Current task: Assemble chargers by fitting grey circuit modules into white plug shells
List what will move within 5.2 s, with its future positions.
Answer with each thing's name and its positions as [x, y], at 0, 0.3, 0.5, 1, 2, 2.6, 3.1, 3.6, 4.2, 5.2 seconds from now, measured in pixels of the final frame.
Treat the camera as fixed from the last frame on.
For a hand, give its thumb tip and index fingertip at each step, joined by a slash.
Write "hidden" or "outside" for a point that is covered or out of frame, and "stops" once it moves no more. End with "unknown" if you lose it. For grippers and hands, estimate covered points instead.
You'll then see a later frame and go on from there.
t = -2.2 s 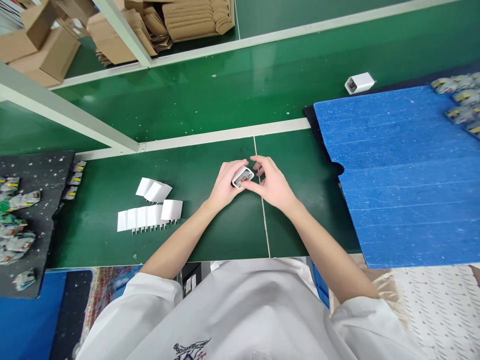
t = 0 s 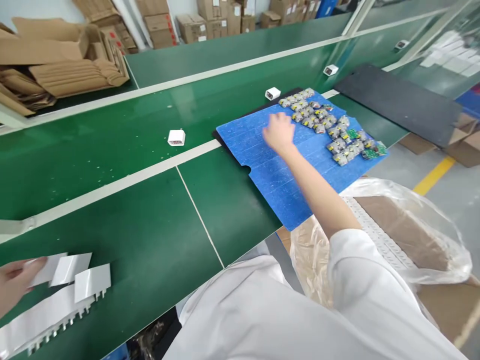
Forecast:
white plug shell: hidden [106, 211] [183, 199] [164, 198] [155, 204] [157, 205] [160, 208] [161, 203] [161, 202] [168, 140]
white plug shell: [71, 268] [71, 268] [71, 268] [71, 268] [71, 268] [71, 268] [71, 268] [71, 268] [71, 268] [145, 227]
grey circuit module: hidden hidden hidden [188, 184] [179, 198] [183, 203] [183, 207] [184, 202] hidden hidden
right hand: [264, 128]/[266, 121] [312, 132]/[323, 137] [309, 125]/[316, 127] [179, 188]/[197, 175] [172, 207]/[181, 193] [181, 209]/[177, 198] [178, 207]/[177, 194] [178, 204]/[185, 192] [178, 203]/[182, 190] [213, 149]/[211, 142]

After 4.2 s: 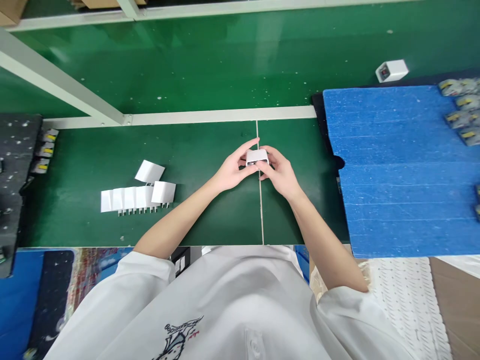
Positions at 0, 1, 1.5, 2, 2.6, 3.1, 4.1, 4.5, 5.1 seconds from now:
white plug shell: [257, 157] [324, 76] stops
white plug shell: [150, 172] [215, 170] [251, 169] [246, 167] [237, 158] [239, 159] [240, 163] [244, 167] [252, 160]
grey circuit module: hidden hidden outside [331, 161] [245, 162] [246, 163] [246, 169] [248, 171] [251, 165]
right hand: [255, 162]/[256, 149] [313, 117]/[313, 106] outside [320, 168]/[342, 152] [240, 170]/[250, 158] [239, 169]/[250, 161] [237, 177]/[246, 167] [235, 178]/[248, 164] [246, 165]/[250, 153]

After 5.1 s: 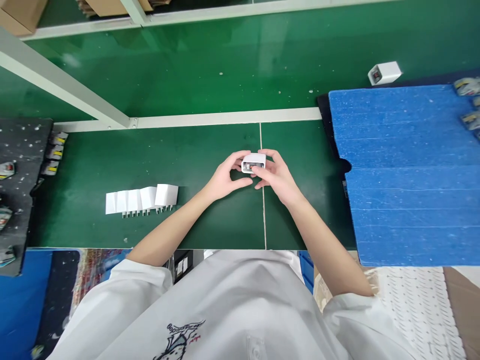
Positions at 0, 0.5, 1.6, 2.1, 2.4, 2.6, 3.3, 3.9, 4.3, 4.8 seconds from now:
white plug shell: [253, 163] [248, 162] [243, 96] [372, 64] stops
white plug shell: [111, 203] [111, 203] [111, 203] [159, 182] [194, 167] [219, 156] [238, 156] [244, 164] stops
grey circuit module: hidden hidden hidden outside outside outside [256, 158] [257, 166] stops
left hand: [252, 177]/[252, 154] [249, 171]/[252, 155] [163, 179]/[179, 176] unknown
right hand: [248, 168]/[252, 155] [244, 170]/[248, 155] [245, 100]/[257, 88] [369, 101]/[379, 76] outside [474, 215]/outside [248, 166]/[251, 149] [253, 168]/[254, 164] [253, 167]/[261, 169] [254, 170]/[264, 171]

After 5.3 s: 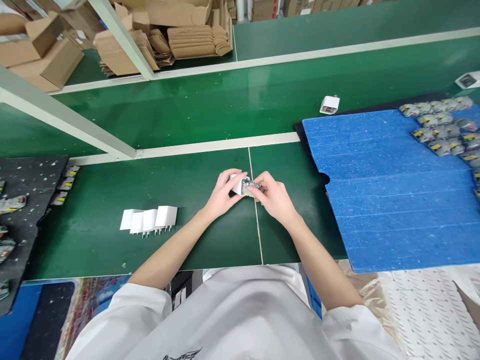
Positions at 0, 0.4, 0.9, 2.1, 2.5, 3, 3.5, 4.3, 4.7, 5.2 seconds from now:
white plug shell: [239, 185] [240, 187] [245, 194] [228, 186] [221, 139] [287, 116] stops
white plug shell: [126, 219] [126, 219] [126, 219] [126, 219] [126, 219] hidden hidden [227, 176] [230, 177] [233, 180]
grey circuit module: hidden hidden hidden hidden hidden hidden outside [241, 174] [242, 178] [243, 181]
left hand: [246, 192]/[247, 175] [246, 193]/[250, 176] [250, 204]/[253, 178] [245, 188]/[244, 167] [167, 194]/[176, 203] unknown
right hand: [247, 187]/[256, 188] [248, 187]/[255, 188] [243, 183]/[251, 183] [242, 188]/[243, 173] [227, 140]/[235, 129] [308, 141]/[311, 121] [468, 204]/outside [233, 181]/[240, 167] [242, 183]/[237, 172] [242, 186]/[239, 180]

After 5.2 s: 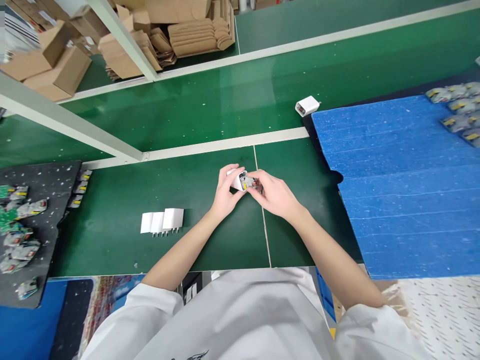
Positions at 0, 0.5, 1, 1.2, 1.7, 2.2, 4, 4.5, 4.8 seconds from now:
white plug shell: [238, 181] [247, 184] [246, 183] [246, 177] [245, 183] [245, 186] [301, 99] stops
white plug shell: [146, 222] [146, 222] [146, 222] [146, 222] [146, 222] [146, 222] [206, 174] [239, 182] [238, 180]
left hand: [249, 188]/[244, 170] [255, 198]/[251, 171] [250, 191]/[249, 168] [249, 186]/[249, 169] [248, 185]/[249, 177] [246, 187]/[252, 179] [220, 183]/[208, 155] [242, 192]/[236, 170] [240, 190]/[236, 170]
right hand: [247, 187]/[244, 180] [250, 176]/[252, 167] [244, 180]/[245, 172] [245, 179]/[249, 167] [250, 190]/[248, 175] [251, 193]/[249, 179] outside outside [417, 167]/outside

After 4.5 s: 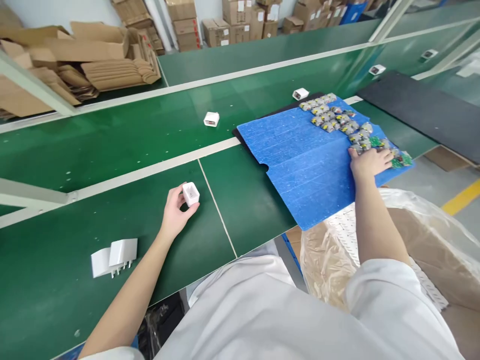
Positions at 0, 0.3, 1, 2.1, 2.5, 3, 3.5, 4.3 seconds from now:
grey circuit module: hidden [322, 148] [203, 194] [204, 198] [203, 201] [201, 199] [200, 198] hidden
left hand: [197, 202]/[187, 184] [195, 201]/[186, 184] [195, 202]/[193, 190] [203, 208]/[202, 189] [207, 211]/[202, 190] [201, 202]/[200, 186] [197, 202]/[197, 185] [199, 202]/[196, 184]
right hand: [350, 152]/[362, 153] [304, 151]/[328, 144] [200, 197]/[208, 194] [199, 191]/[208, 192] [198, 204]/[202, 191] [196, 198]/[204, 185] [197, 200]/[195, 185] [197, 200]/[196, 186]

